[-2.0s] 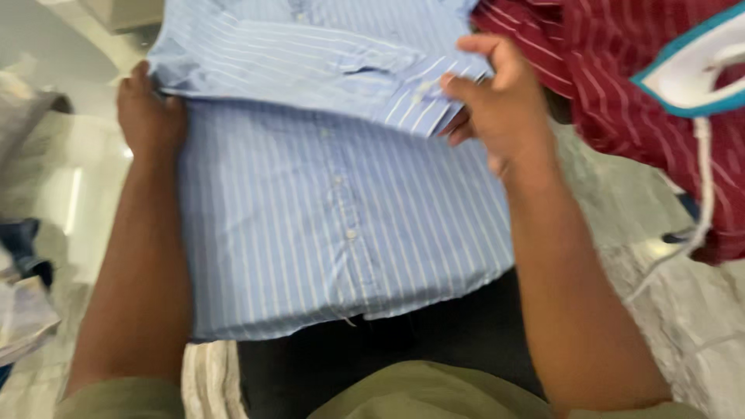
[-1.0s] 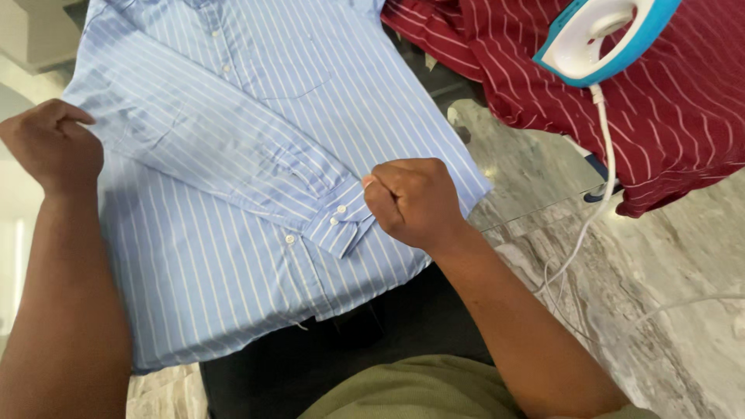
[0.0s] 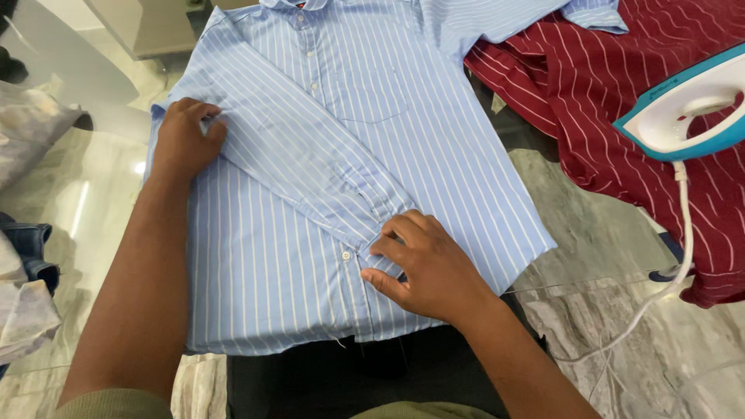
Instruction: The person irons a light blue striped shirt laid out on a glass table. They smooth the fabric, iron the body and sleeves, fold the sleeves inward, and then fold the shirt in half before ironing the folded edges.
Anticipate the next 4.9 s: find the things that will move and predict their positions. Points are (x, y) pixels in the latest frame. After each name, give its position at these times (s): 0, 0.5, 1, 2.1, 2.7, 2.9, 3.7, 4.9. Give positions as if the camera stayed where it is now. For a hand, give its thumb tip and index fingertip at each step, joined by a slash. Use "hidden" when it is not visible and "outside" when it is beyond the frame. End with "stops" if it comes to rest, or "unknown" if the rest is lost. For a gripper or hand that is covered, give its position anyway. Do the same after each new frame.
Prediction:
left hand: (222, 128)/(217, 113) (222, 126)/(202, 107) (221, 125)/(188, 109) (233, 124)/(206, 105) (188, 87)/(176, 70) (255, 119)/(241, 97) (236, 125)/(200, 102) (226, 123)/(191, 105)
right hand: (363, 280)/(375, 256) (367, 271)/(379, 258) (367, 273)/(381, 262) (368, 271)/(376, 239) (402, 225)/(427, 181) (371, 254)/(380, 220) (376, 252)/(381, 223) (380, 245)/(388, 228)

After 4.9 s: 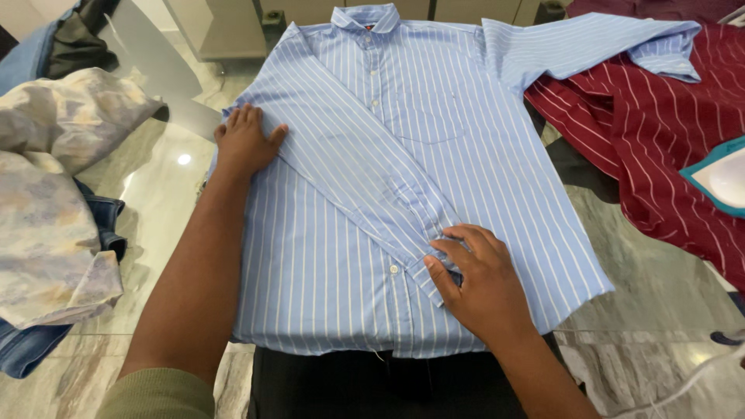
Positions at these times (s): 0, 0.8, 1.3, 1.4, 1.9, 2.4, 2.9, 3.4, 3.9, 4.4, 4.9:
light blue striped shirt: (384, 180) (388, 182) (375, 182) (375, 182) (375, 182) (375, 182) (372, 153) (352, 132) (333, 118) (342, 120) (379, 172)
white and teal iron: (724, 177) (724, 177) (570, 145) (544, 139) (434, 116) (321, 140) (330, 129) (296, 84) (290, 51) (285, 60) (376, 152)
left hand: (285, 128)/(255, 108) (282, 133)/(251, 109) (347, 142)/(345, 131) (345, 144)/(341, 140) (333, 109)/(319, 129) (395, 174)/(367, 175) (422, 232)/(430, 185) (414, 227)/(423, 178) (404, 211)/(419, 185) (374, 190)/(392, 162) (364, 136)/(358, 94)
right hand: (428, 261)/(436, 246) outside unknown

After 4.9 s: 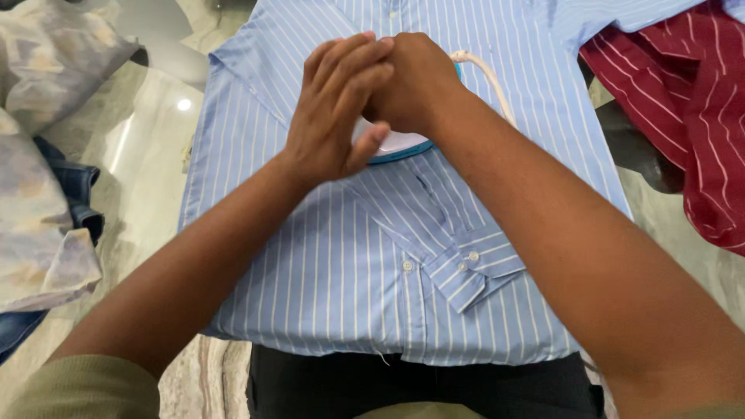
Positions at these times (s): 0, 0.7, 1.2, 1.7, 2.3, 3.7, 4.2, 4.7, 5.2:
light blue striped shirt: (402, 172) (397, 172) (401, 204) (407, 152) (409, 153) (423, 157) (412, 147) (416, 147) (424, 150)
white and teal iron: (396, 134) (385, 143) (410, 174) (493, 197) outside hidden outside hidden hidden
left hand: (387, 126)/(382, 68) (344, 93)/(334, 55) (351, 95)/(336, 57) (353, 93)/(338, 54) (357, 96)/(341, 56) (344, 93)/(328, 65) (326, 93)/(322, 77) (302, 62)/(292, 45) (291, 51)/(270, 18)
right hand: (360, 95)/(381, 97) (357, 87)/(384, 97) (397, 123)/(421, 139) (522, 145)/(532, 167) outside outside (485, 75)/(462, 72) (553, 70)/(567, 42) (556, 67)/(573, 38)

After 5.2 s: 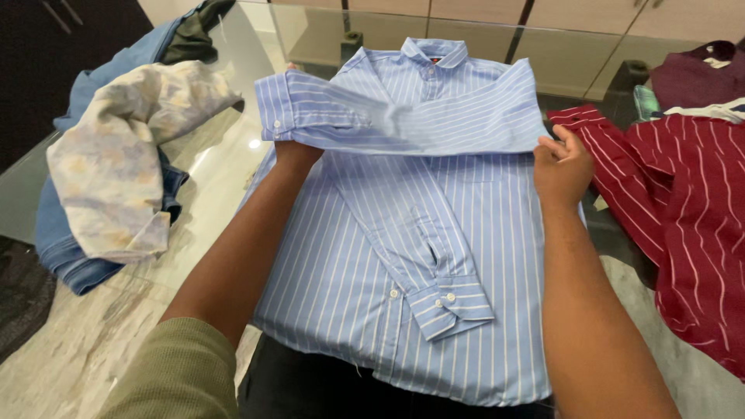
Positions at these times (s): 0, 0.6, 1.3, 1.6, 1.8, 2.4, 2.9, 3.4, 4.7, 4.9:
light blue striped shirt: (413, 192) (404, 211) (410, 225) (409, 234) (405, 231) (406, 236) (406, 236) (403, 206) (400, 181) (401, 183)
left hand: (331, 112)/(320, 89) (310, 210)/(267, 178) (258, 220)/(271, 221) (267, 284)/(269, 280) (273, 299)/(268, 292) (270, 306)/(252, 293) (459, 254)/(459, 237) (470, 243)/(470, 205) (463, 227)/(462, 190) (461, 227)/(460, 190)
right hand: (539, 149)/(554, 129) (524, 154)/(553, 122) (536, 148)/(580, 119) (529, 160)/(575, 119) (531, 165)/(571, 118) (559, 159)/(578, 137) (479, 176)/(476, 165) (477, 174)/(486, 152) (448, 87)/(469, 70) (451, 80)/(471, 64)

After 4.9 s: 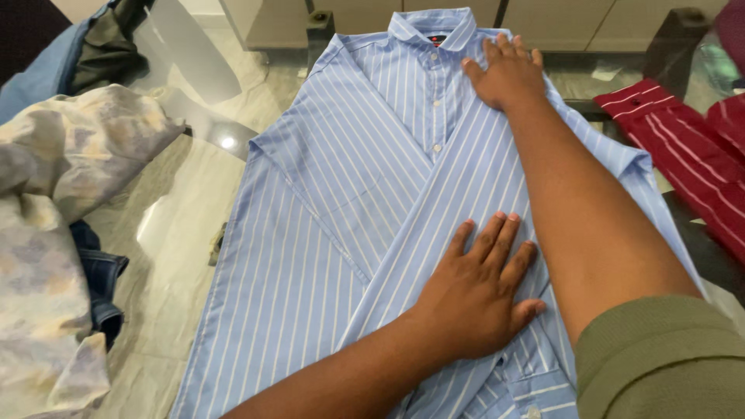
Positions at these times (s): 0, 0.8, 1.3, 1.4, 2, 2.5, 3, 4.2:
light blue striped shirt: (431, 233) (445, 260) (441, 273) (443, 268) (446, 253) (452, 253) (458, 273) (458, 273)
left hand: (537, 304)/(522, 241) (552, 302)/(527, 232) (479, 218)/(479, 206) (481, 220)/(479, 214) (502, 242)/(480, 212) (493, 231)/(497, 217) (524, 270)/(536, 219) (482, 229)/(517, 228)
right hand: (468, 63)/(490, 37) (540, 177)/(568, 146) (463, 297)/(474, 202) (466, 309)/(478, 205) (517, 206)/(561, 153) (516, 221)/(530, 179) (501, 295)/(488, 288) (506, 319)/(480, 315)

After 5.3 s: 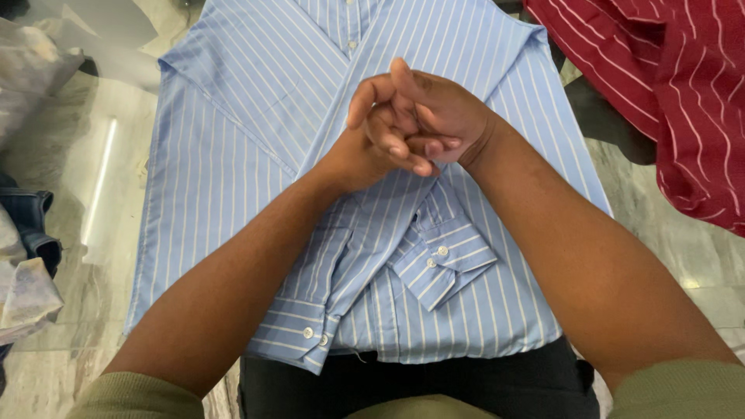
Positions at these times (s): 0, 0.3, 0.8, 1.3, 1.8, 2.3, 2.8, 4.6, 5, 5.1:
white and teal iron: hidden hidden hidden hidden hidden hidden hidden hidden outside (594, 29)
left hand: (439, 150)/(444, 142) (434, 141)/(430, 139) (433, 131)/(427, 128) (413, 109)/(421, 114) (414, 109)/(419, 116) (390, 85)/(386, 69) (359, 90)/(382, 93) (407, 143)/(414, 142) (378, 134)/(392, 140) (370, 120)/(384, 127)
right hand: (406, 57)/(359, 124) (387, 60)/(358, 109) (418, 40)/(360, 102) (422, 37)/(361, 97) (408, 43)/(375, 117) (439, 11)/(426, 88) (410, 75)/(402, 100) unknown

